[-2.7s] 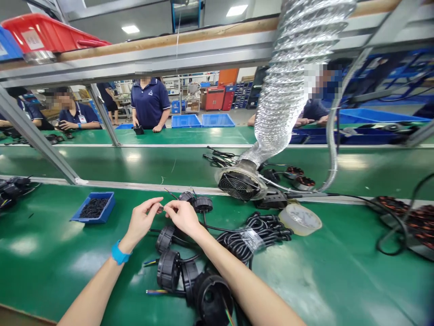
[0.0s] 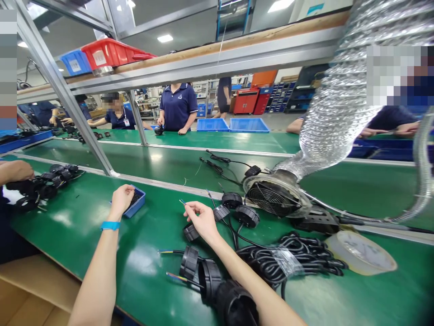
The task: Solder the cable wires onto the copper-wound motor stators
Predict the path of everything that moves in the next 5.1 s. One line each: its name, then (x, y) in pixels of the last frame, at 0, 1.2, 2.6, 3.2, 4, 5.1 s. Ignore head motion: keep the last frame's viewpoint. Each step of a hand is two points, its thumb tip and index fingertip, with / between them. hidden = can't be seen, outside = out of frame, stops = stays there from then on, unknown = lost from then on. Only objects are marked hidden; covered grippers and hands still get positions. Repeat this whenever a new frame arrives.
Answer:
left hand: (132, 191)/(134, 190) (178, 198)/(177, 202) (136, 183)/(137, 185) (179, 199)/(176, 194) (180, 201)/(176, 194) (176, 199)/(174, 189)

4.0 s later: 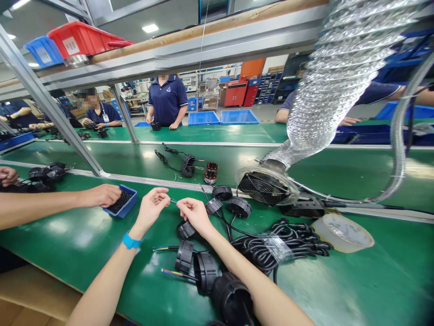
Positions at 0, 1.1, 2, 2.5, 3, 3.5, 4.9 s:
black round cap with cable: (186, 229) (186, 230) (186, 230) (186, 230) (185, 231) hidden (201, 201)
black round cap with cable: (184, 256) (184, 256) (184, 256) (184, 256) (184, 256) (184, 256) (182, 226)
left hand: (172, 199)/(168, 192) (167, 197)/(165, 187) (169, 200)/(171, 190) (176, 203)/(175, 205) (178, 208)/(176, 208) (123, 186)/(123, 186) (121, 191)/(123, 189)
right hand: (177, 203)/(177, 207) (175, 205)/(175, 210) (175, 206)/(175, 211) (176, 204)/(176, 211) (178, 214)/(179, 224) (178, 208)/(178, 196) (177, 205)/(175, 208)

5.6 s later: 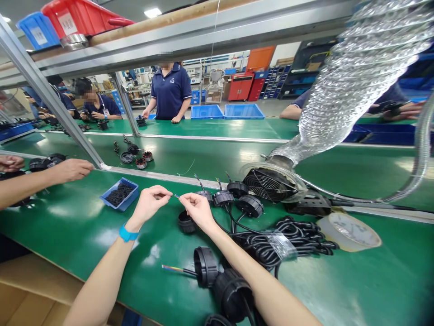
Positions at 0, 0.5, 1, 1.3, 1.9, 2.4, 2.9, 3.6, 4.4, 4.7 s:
black round cap with cable: (187, 222) (187, 222) (188, 221) (187, 222) (188, 222) (187, 223) (188, 222) (187, 222) (188, 205) (188, 205)
left hand: (170, 197)/(172, 196) (171, 197)/(173, 196) (172, 199)/(174, 200) (174, 197)/(175, 197) (176, 193)/(171, 186) (176, 194)/(171, 187) (176, 194)/(171, 188) (177, 196)/(177, 190) (128, 187)/(126, 189) (129, 195)/(126, 193)
right hand: (180, 198)/(179, 202) (180, 198)/(179, 202) (181, 198)/(180, 202) (181, 197)/(181, 202) (181, 197)/(181, 202) (180, 198)/(180, 203) (180, 199)/(179, 204) (179, 204)/(177, 201) (176, 269)/(177, 255) (174, 269)/(184, 275)

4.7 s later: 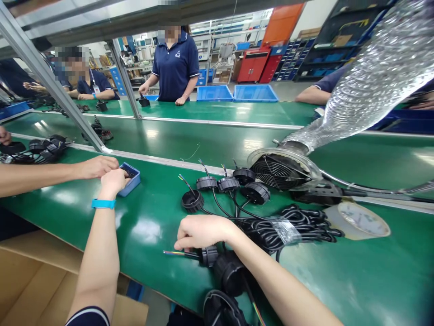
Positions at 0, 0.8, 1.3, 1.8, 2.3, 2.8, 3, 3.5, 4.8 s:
black round cap with cable: (208, 254) (208, 223) (210, 232) (209, 223) stops
left hand: (131, 179)/(128, 177) (126, 171)/(127, 170) (140, 164)/(140, 162) (182, 193)/(181, 188) (181, 193)/(182, 187) (182, 195)/(183, 188) (183, 195)/(184, 189) (188, 204)/(191, 193) (181, 194)/(184, 186)
right hand: (178, 249)/(187, 255) (190, 204)/(190, 210) (185, 211)/(188, 214) (190, 199)/(189, 205) stops

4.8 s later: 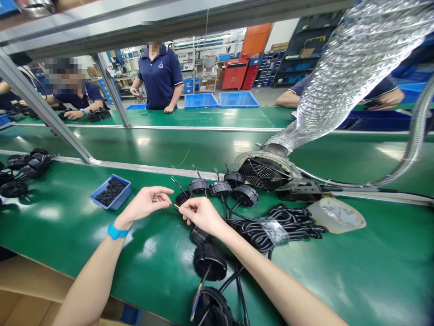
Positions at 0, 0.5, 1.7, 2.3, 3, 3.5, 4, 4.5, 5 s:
black round cap with cable: (199, 235) (198, 235) (199, 236) (200, 238) (199, 220) hidden hidden hidden (200, 208)
black round cap with cable: (210, 261) (210, 261) (210, 261) (210, 261) (210, 261) (210, 261) (190, 236) (193, 239) (193, 242)
left hand: (172, 204)/(174, 194) (172, 202)/(174, 193) (176, 205)/(181, 199) (181, 211)/(184, 213) (168, 193)/(168, 180) (120, 184)/(114, 186) (121, 190)/(119, 189) (116, 184)/(114, 184) (115, 180)/(114, 180)
right hand: (180, 209)/(179, 216) (180, 210)/(180, 216) (180, 210)/(181, 216) (181, 220)/(184, 227) (190, 203)/(191, 209) (180, 208)/(184, 201) (183, 214)/(177, 217) (180, 219)/(174, 218) (176, 223)/(174, 227)

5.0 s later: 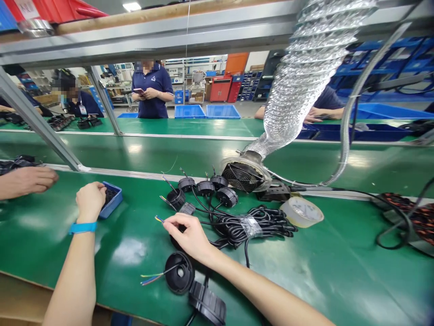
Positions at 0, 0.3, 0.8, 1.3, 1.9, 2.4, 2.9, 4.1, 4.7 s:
left hand: (106, 186)/(104, 186) (156, 193)/(154, 188) (162, 198)/(159, 194) (162, 199)/(159, 195) (162, 199)/(159, 196) (163, 200)/(161, 197) (167, 204)/(165, 203) (163, 198)/(161, 195) (163, 201)/(164, 197)
right hand: (165, 223)/(163, 228) (172, 210)/(170, 217) (170, 214)/(170, 219) (170, 213)/(170, 220) (170, 214)/(170, 221) (170, 213)/(170, 219) (172, 210)/(172, 219) (171, 213)/(171, 221) (171, 215)/(171, 223)

